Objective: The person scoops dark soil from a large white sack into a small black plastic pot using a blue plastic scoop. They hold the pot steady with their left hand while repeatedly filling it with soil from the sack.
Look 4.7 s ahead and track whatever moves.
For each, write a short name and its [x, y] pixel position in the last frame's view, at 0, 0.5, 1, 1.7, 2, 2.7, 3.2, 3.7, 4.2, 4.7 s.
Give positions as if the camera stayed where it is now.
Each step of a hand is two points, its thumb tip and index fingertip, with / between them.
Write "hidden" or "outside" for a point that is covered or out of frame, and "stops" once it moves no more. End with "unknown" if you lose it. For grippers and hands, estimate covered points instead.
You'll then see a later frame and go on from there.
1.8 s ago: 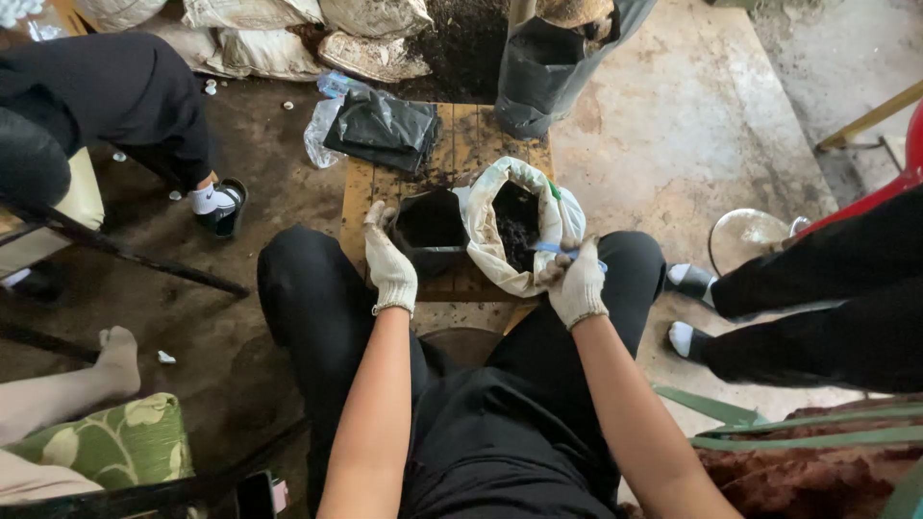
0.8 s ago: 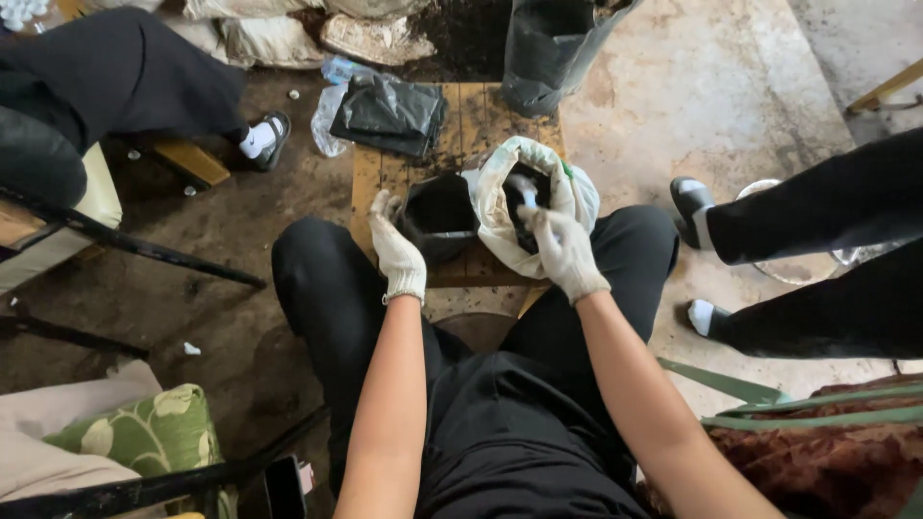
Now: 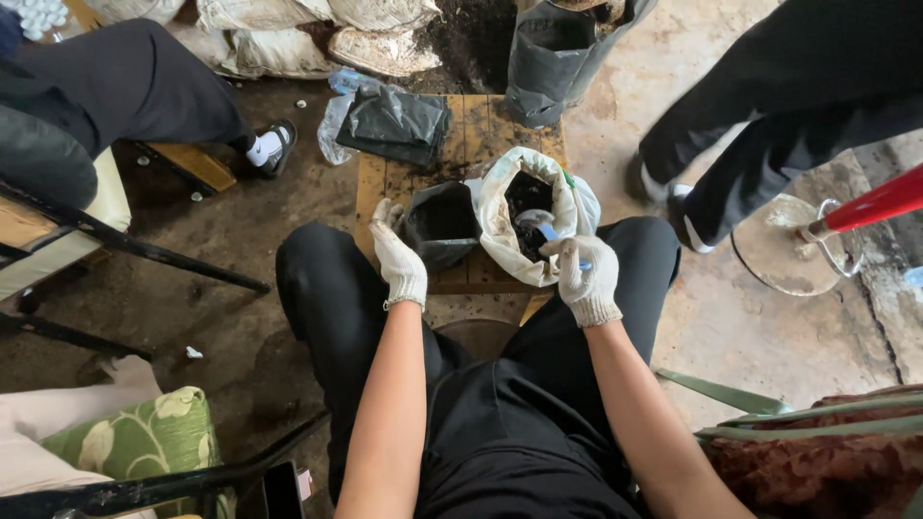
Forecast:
blue plastic scoop: [549, 234] [561, 238] [564, 240] [579, 218] [566, 219] [575, 223] [577, 215] [538, 211] [473, 231] [471, 224]
left hand: [373, 221]/[369, 203] [377, 221]/[372, 199] [375, 219]/[375, 198] [375, 223]/[381, 206] [370, 253]/[374, 224] [365, 239]/[370, 219] [388, 209]/[387, 198] [390, 211]/[390, 201] [372, 223]/[376, 204] [387, 215]/[387, 205]
right hand: [567, 238]/[544, 248] [592, 233]/[563, 247] [605, 228]/[572, 244] [593, 221]/[580, 211] [592, 217]/[571, 211] [610, 213]/[586, 212] [615, 210]/[592, 209] [591, 204]/[565, 210] [486, 257]/[474, 250] [488, 212]/[474, 219]

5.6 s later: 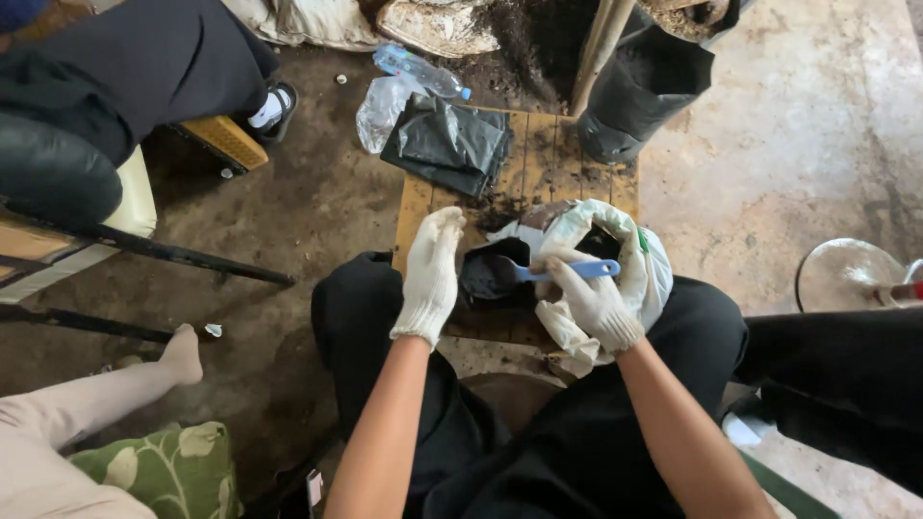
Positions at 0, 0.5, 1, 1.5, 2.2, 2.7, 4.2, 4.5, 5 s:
blue plastic scoop: [537, 272] [551, 264] [542, 266] [526, 275] [525, 284] [542, 260] [644, 281] [641, 279] [641, 273]
left hand: [458, 228]/[464, 211] [474, 229]/[487, 214] [422, 232]/[456, 221] [420, 232]/[465, 224] [416, 232]/[463, 224] [420, 234]/[468, 225] [431, 230]/[473, 227] stops
right hand: [547, 262]/[532, 268] [555, 261]/[565, 263] [557, 247]/[539, 262] [536, 272]/[524, 284] [534, 280]/[517, 294] [539, 243]/[525, 267] [649, 260]/[630, 284] [661, 256]/[634, 279] [657, 251]/[632, 271]

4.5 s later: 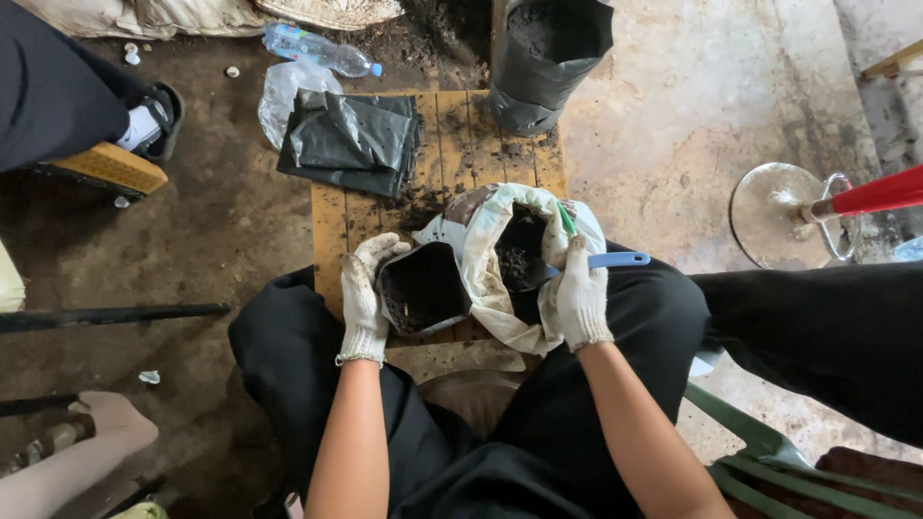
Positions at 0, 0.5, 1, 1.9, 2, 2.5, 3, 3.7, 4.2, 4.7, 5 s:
blue plastic scoop: [571, 264] [568, 262] [572, 257] [557, 264] [565, 256] [555, 278] [600, 285] [582, 264] [593, 261] [563, 243] [566, 260]
left hand: [346, 251]/[391, 238] [348, 252]/[391, 237] [354, 247]/[389, 238] [363, 248]/[389, 238] stops
right hand: [587, 238]/[565, 265] [581, 237]/[559, 261] [565, 242]/[543, 252] [582, 252]/[534, 267] [566, 253]/[527, 248] [552, 265]/[537, 290] [605, 261]/[592, 300] [581, 232]/[571, 274] [589, 252]/[571, 251] [552, 227]/[535, 219] [585, 236]/[541, 260]

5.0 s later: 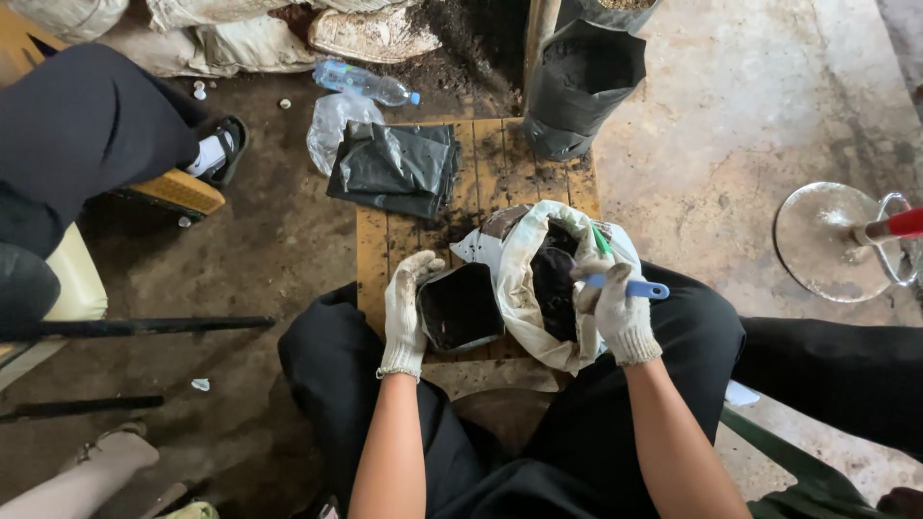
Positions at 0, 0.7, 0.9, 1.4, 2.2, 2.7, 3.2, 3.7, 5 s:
blue plastic scoop: [600, 281] [631, 275] [634, 275] [509, 321] [511, 306] [524, 291] [504, 289] [500, 305] [508, 312]
left hand: [405, 267]/[429, 253] [407, 266]/[429, 253] [405, 264]/[428, 254] [404, 261]/[424, 251] [404, 261]/[425, 251] [406, 261]/[430, 251] [403, 261]/[426, 248] [401, 262]/[433, 255] [391, 267]/[451, 257]
right hand: [619, 258]/[574, 281] [685, 254]/[618, 266] [690, 255]/[621, 264] [537, 308]/[509, 307] [508, 282]/[497, 306] [512, 276]/[506, 292] [491, 272]/[482, 295] [490, 286]/[486, 301] [499, 302]/[483, 311]

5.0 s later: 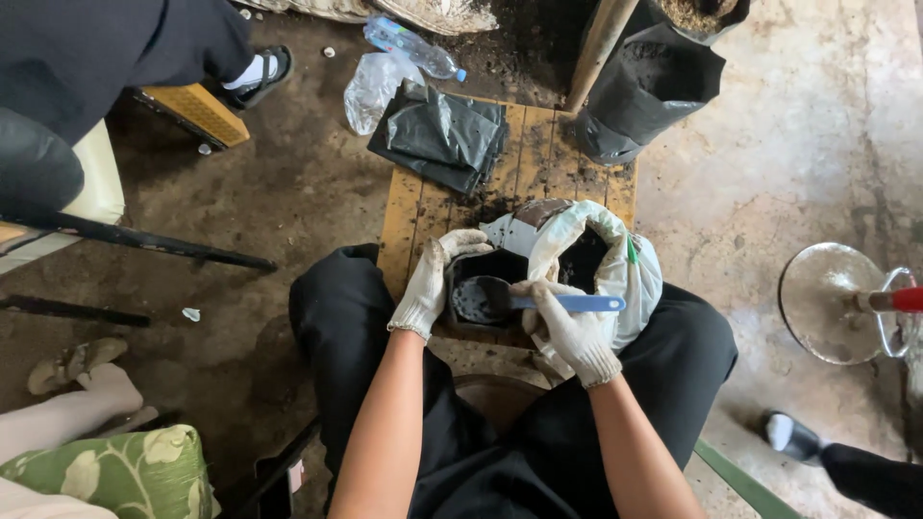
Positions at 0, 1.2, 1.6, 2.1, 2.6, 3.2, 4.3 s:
blue plastic scoop: [537, 301] [545, 287] [546, 294] [546, 298] [559, 282] [543, 291] [657, 285]
left hand: [430, 233]/[488, 236] [418, 237]/[479, 231] [416, 238]/[474, 230] stops
right hand: [531, 290]/[511, 296] [578, 271]/[550, 285] [612, 260]/[581, 288] [617, 264]/[590, 281] [627, 262]/[597, 277] [622, 257]/[582, 270] [765, 282]/[709, 289]

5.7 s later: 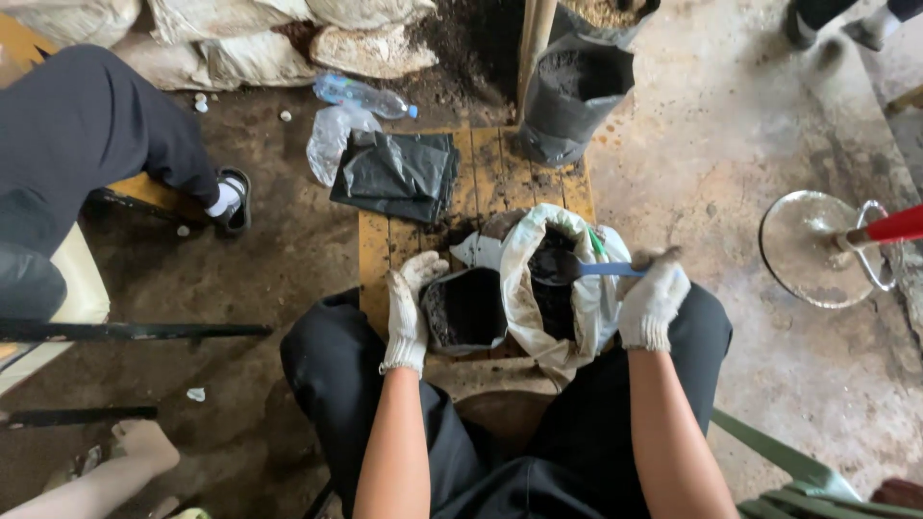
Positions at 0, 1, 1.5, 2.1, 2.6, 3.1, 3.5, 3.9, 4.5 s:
blue plastic scoop: [598, 268] [562, 256] [556, 273] [585, 317] [589, 334] [581, 321] [587, 306] [574, 315] [601, 330]
left hand: [388, 267]/[433, 251] [388, 268]/[435, 251] [398, 264]/[432, 252] [403, 293]/[421, 275] [397, 287]/[407, 262] [403, 289]/[412, 264] [387, 315]/[409, 278] [382, 314]/[400, 277] [395, 294]/[406, 270]
right hand: [682, 246]/[633, 265] [578, 272]/[553, 254] [592, 290]/[553, 288] [594, 320]/[572, 322] [604, 328]/[572, 328] [626, 312]/[590, 310] [625, 311]/[595, 307] [627, 312]/[586, 310] [663, 343]/[618, 331]

